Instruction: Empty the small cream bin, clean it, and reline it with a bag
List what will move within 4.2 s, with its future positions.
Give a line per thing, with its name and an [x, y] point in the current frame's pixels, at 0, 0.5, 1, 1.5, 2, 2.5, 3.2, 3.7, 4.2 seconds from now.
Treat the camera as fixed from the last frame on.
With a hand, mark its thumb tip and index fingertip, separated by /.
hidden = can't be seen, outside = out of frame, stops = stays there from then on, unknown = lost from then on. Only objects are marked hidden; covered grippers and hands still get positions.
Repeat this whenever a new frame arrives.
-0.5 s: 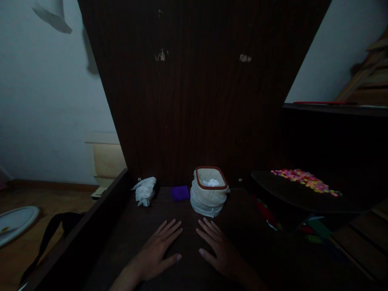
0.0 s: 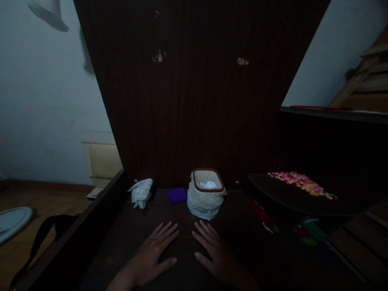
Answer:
small cream bin: [206, 196] [206, 196] [206, 196] [205, 199] [203, 216] [197, 230] [197, 234] [197, 236] [197, 242]
brown bin rim ring: [208, 179] [208, 179] [208, 179] [208, 182] [206, 197] [200, 213] [200, 217] [201, 217] [200, 212]
white bin bag with paper waste: [206, 193] [206, 193] [206, 193] [203, 198] [201, 214] [197, 227] [197, 229] [196, 234] [197, 239]
left hand: [175, 262]/[181, 233] [175, 262]/[181, 234] [176, 261]/[181, 234] [176, 258]/[179, 232] [192, 227]/[177, 190] [203, 246]/[183, 188] [202, 244]/[184, 190] [201, 245]/[184, 192] [200, 248]/[183, 192]
right hand: [197, 256]/[190, 234] [196, 256]/[190, 234] [201, 222]/[194, 220] [205, 195]/[200, 194] [202, 215]/[195, 215] [199, 235]/[193, 239] [198, 238]/[193, 244] [200, 234]/[193, 238] [199, 217]/[193, 222]

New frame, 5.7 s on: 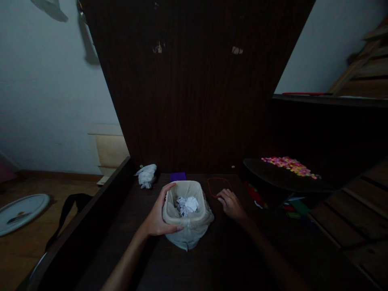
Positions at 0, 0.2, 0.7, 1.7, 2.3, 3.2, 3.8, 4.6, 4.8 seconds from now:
white bin bag with paper waste: [187, 214] [186, 213] [186, 213] [184, 211] [183, 212] [186, 189] [185, 194] [185, 188] [184, 182]
left hand: [182, 227]/[174, 185] [181, 230]/[172, 182] [163, 242]/[159, 203] [151, 226]/[143, 215] [143, 231]/[147, 226] [155, 172]/[158, 175] [169, 187]/[166, 186] [163, 171]/[162, 169] [163, 163]/[160, 158]
right hand: [219, 197]/[216, 200] [220, 200]/[216, 197] [210, 229]/[204, 220] [206, 237]/[215, 213] [220, 231]/[221, 216] [212, 174]/[212, 181] unknown

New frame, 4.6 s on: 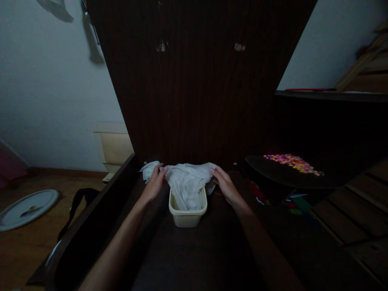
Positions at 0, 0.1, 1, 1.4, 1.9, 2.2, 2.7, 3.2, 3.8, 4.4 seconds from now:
white bin bag with paper waste: [188, 183] [187, 177] [197, 174] [198, 173] [198, 170] [200, 176] [200, 177] [197, 184] stops
left hand: [166, 167]/[166, 165] [166, 159]/[163, 154] [194, 173]/[188, 176] [200, 162]/[207, 157] [201, 183]/[191, 153] [192, 182]/[200, 176] [197, 182]/[198, 182] [202, 184]/[203, 182] [199, 182]/[198, 189] [197, 183]/[197, 190]
right hand: [209, 169]/[205, 169] [206, 166]/[204, 162] [206, 156]/[204, 154] [195, 163]/[195, 159] unknown

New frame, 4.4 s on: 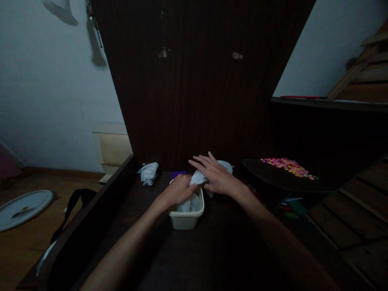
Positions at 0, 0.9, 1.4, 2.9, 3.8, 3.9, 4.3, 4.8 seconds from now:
white bin bag with paper waste: [195, 184] [197, 188] [195, 186] [196, 208] [192, 210] [191, 208] [189, 202] [186, 196]
left hand: [195, 185]/[195, 191] [196, 187]/[195, 196] [192, 183]/[191, 191] [195, 180]/[189, 167] [198, 200]/[192, 173] [198, 204]/[193, 175] [189, 211]/[197, 201] [170, 202]/[179, 199]
right hand: [206, 181]/[189, 162] [219, 173]/[213, 174] [210, 182]/[200, 159] [192, 173]/[187, 167] [188, 178]/[194, 175] [189, 179]/[196, 175] [188, 176]/[195, 171] [188, 195]/[187, 181]

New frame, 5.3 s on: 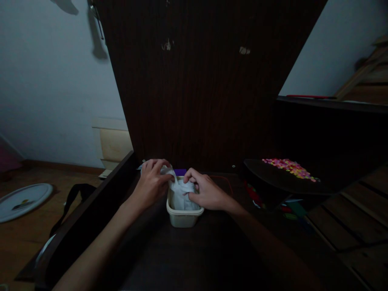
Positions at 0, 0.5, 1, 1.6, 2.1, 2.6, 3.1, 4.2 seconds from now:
white bin bag with paper waste: [182, 193] [188, 186] [189, 193] stops
left hand: [165, 180]/[172, 181] [179, 183]/[191, 174] [189, 191]/[193, 182] [185, 187]/[188, 187] [183, 189]/[188, 185] [182, 184]/[187, 179] [183, 184]/[190, 182] [187, 184]/[185, 171]
right hand: [191, 195]/[185, 185] [190, 190]/[188, 182] [189, 187]/[183, 178] [196, 186]/[190, 175] [194, 182]/[188, 174] [195, 187]/[195, 180] [198, 191]/[192, 186] [191, 180]/[191, 178]

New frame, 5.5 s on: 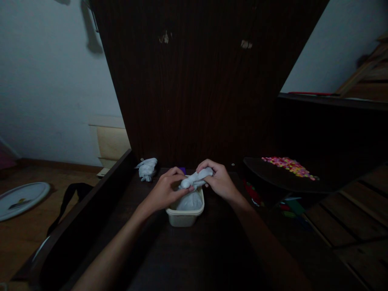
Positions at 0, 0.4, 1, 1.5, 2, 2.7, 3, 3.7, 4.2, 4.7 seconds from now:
white bin bag with paper waste: [191, 192] [191, 191] [191, 192] [189, 191] [188, 192] [190, 191] [190, 190] [192, 186] [192, 184] [192, 182]
left hand: [192, 188]/[191, 185] [186, 184]/[187, 182] [186, 189]/[189, 178] [182, 178]/[181, 176] [182, 176]/[178, 180] [190, 188]/[183, 181] [190, 189]/[188, 169] [195, 186]/[194, 171] [189, 185]/[195, 176] [193, 177]/[191, 177]
right hand: [201, 178]/[198, 175] [201, 175]/[196, 168] [194, 176]/[193, 173] [189, 184]/[195, 182] [188, 186]/[182, 176] [196, 177]/[194, 171] [200, 168]/[195, 164] [202, 162]/[200, 156] [203, 159]/[202, 155] [191, 176]/[195, 177]

